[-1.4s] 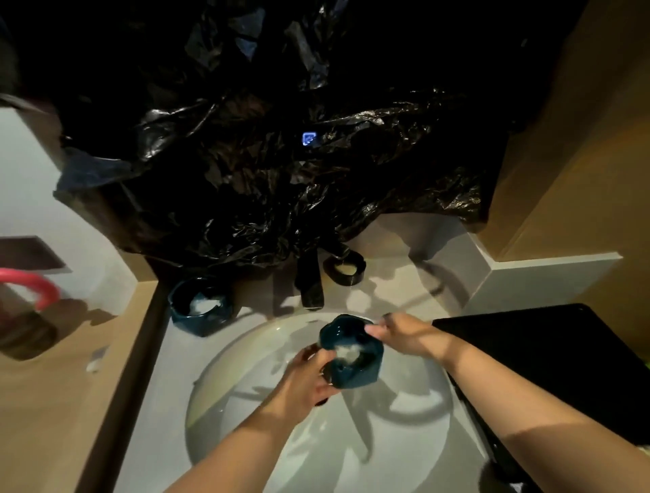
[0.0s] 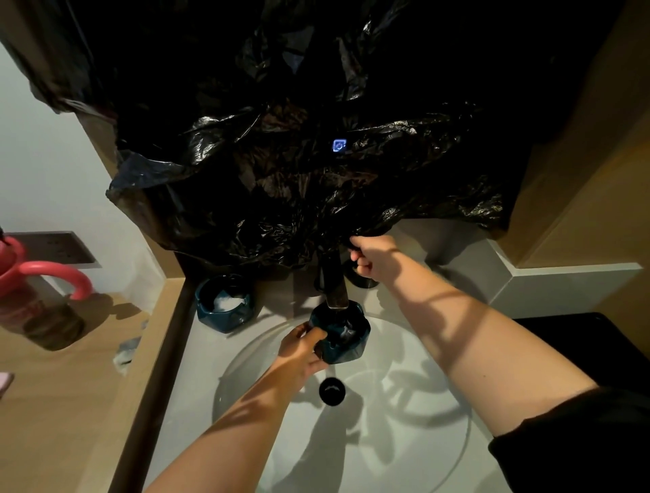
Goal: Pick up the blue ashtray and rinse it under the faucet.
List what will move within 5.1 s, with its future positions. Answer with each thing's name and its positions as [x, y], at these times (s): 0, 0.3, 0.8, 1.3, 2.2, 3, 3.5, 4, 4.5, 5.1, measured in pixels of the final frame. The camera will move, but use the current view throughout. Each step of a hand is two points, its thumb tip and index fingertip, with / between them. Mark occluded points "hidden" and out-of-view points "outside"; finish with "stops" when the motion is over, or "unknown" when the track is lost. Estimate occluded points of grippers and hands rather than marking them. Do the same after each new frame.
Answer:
blue faceted ashtray: [340, 331] [335, 332] [343, 348] [331, 357] [336, 346] [334, 352] [333, 340] [328, 338] [331, 345] [332, 345]
left hand: [326, 332]/[323, 324] [320, 342]/[319, 321] [330, 343]/[331, 337] [317, 339]/[321, 342] [326, 348]/[326, 339] [326, 349]/[327, 331] [326, 342]/[323, 325] [312, 338]/[313, 322] [315, 346]/[323, 328] [316, 345]/[321, 330]
right hand: [351, 240]/[352, 249] [387, 284]/[373, 299] [363, 326]/[351, 332] [349, 343]/[341, 341] [349, 327]/[349, 324] [344, 331]/[338, 320] [354, 324]/[345, 320] [345, 331]/[336, 315] [343, 327]/[337, 320] [345, 327]/[335, 315]

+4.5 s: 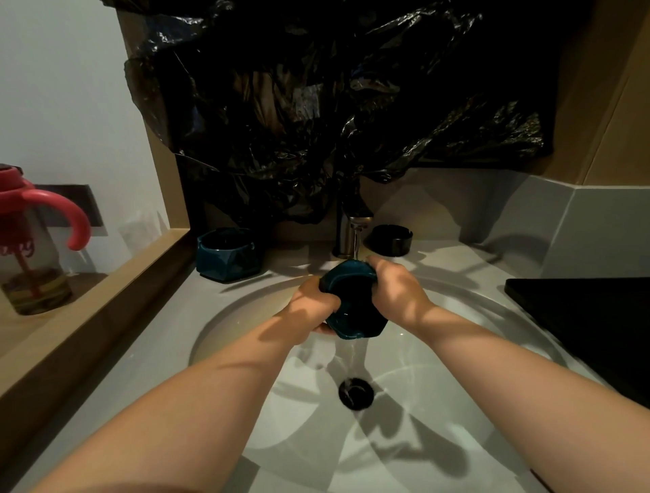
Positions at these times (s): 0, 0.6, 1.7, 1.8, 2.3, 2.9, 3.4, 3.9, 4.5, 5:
blue faceted ashtray: [353, 299] [354, 301] [355, 296] [361, 307] [350, 295] [350, 291] [369, 309] [349, 306] [349, 298] [347, 287]
left hand: [333, 308]/[342, 288] [333, 308]/[341, 293] [336, 311]/[337, 296] [339, 314]/[344, 292] [329, 310]/[332, 290] [329, 310]/[328, 293] [352, 285]/[355, 298] [339, 266]/[342, 295] [345, 257]/[335, 283] [335, 256]/[318, 268]
right hand: [367, 278]/[359, 272] [370, 279]/[357, 267] [376, 300]/[370, 293] [379, 294]/[376, 287] [374, 298]/[366, 288] [366, 297]/[361, 293] [371, 280]/[370, 290] [365, 322]/[345, 309] [379, 322]/[349, 284] [369, 327]/[342, 319]

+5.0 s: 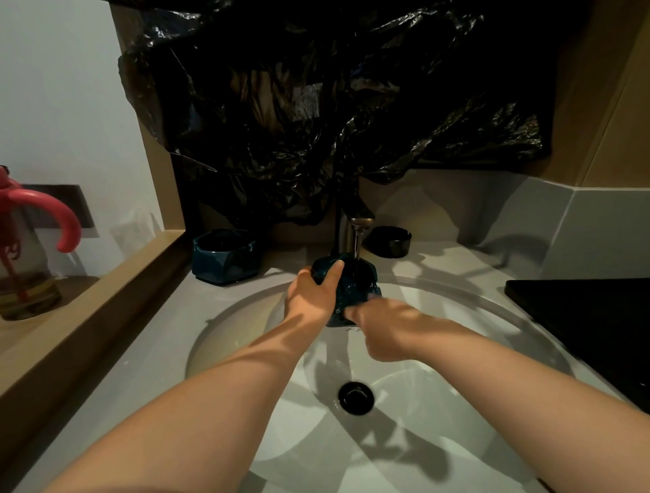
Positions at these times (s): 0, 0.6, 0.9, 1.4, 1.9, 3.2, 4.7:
blue faceted ashtray: [347, 289] [350, 294] [360, 300] [364, 285] [366, 305] [358, 302] [357, 299]
left hand: [335, 258]/[317, 269] [335, 266]/[333, 284] [325, 274]/[339, 301] [345, 269]/[351, 282] [350, 267]/[348, 289] [349, 263]/[347, 282] [327, 268]/[355, 303]
right hand: [371, 330]/[342, 322] [355, 317]/[345, 310] [363, 288]/[357, 292] [397, 271]/[379, 268] [379, 288]/[365, 299] [357, 269]/[355, 269] [352, 286]/[364, 268]

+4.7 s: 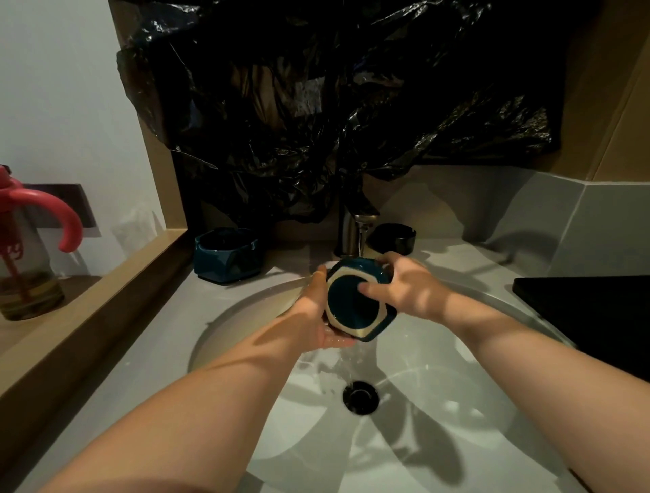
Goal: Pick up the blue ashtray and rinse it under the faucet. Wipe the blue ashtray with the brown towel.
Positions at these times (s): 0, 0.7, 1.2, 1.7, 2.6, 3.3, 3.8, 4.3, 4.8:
blue faceted ashtray: [361, 298] [360, 294] [379, 297] [367, 285] [395, 323] [441, 326] [444, 338] [435, 332] [366, 311]
brown towel: hidden hidden hidden hidden hidden outside outside outside [543, 349]
left hand: [330, 267]/[359, 301] [341, 287]/[344, 285] [361, 282]/[364, 293] [366, 286]/[352, 270] [375, 344]/[383, 295] [438, 308]/[402, 317] [437, 325]/[408, 333] [427, 320]/[398, 327] [351, 293]/[341, 305]
right hand: [356, 284]/[368, 267] [390, 296]/[373, 258] [400, 293]/[388, 286] [396, 194]/[392, 155] [414, 339]/[392, 284] [607, 374]/[597, 316] outside outside [496, 283]/[489, 273]

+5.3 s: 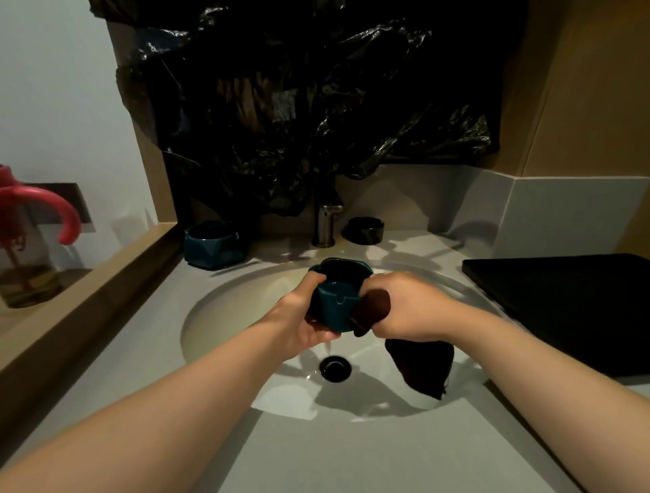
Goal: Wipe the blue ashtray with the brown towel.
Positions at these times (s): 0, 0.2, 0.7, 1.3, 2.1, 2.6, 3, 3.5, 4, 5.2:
blue faceted ashtray: [339, 295] [353, 291] [368, 296] [372, 319] [353, 302] [345, 302] [341, 295] [348, 307] [353, 314] [353, 302]
brown towel: [411, 344] [421, 334] [451, 327] [444, 337] [398, 320] [388, 321] [388, 320] [394, 315] [395, 312] [387, 296]
left hand: [327, 277]/[334, 289] [336, 267]/[345, 292] [355, 318]/[349, 263] [368, 333]/[374, 269] [355, 317]/[351, 281] [357, 308]/[340, 272] [353, 295]/[329, 258] [356, 303]/[337, 282] [356, 303]/[338, 297] [358, 315]/[346, 270]
right hand: [372, 324]/[358, 309] [387, 310]/[381, 298] [430, 311]/[410, 301] [410, 321]/[398, 316] [367, 284]/[358, 275] [368, 285]/[341, 273] [356, 291]/[352, 258] [384, 285]/[355, 264] [379, 295]/[358, 277] [363, 287]/[355, 261]

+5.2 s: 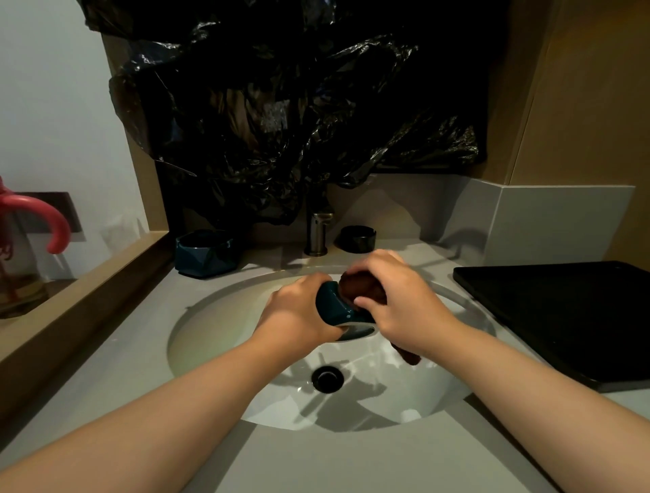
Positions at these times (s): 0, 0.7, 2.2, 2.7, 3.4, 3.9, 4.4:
blue faceted ashtray: [343, 309] [345, 287] [341, 296] [343, 295] [358, 292] [348, 303] [344, 309]
brown towel: [375, 302] [398, 323] [401, 331] [393, 322] [438, 342] [431, 337] [381, 311]
left hand: [348, 322]/[336, 278] [348, 309]/[328, 266] [345, 299]/[321, 278] [352, 315]/[333, 272] [352, 317]/[336, 277] [349, 318]/[330, 277] [345, 321]/[330, 278]
right hand: [352, 294]/[344, 268] [378, 260]/[365, 256] [373, 260]/[365, 252] [364, 264]/[354, 258] [375, 306]/[369, 266] [372, 302]/[374, 271] [347, 310]/[342, 277]

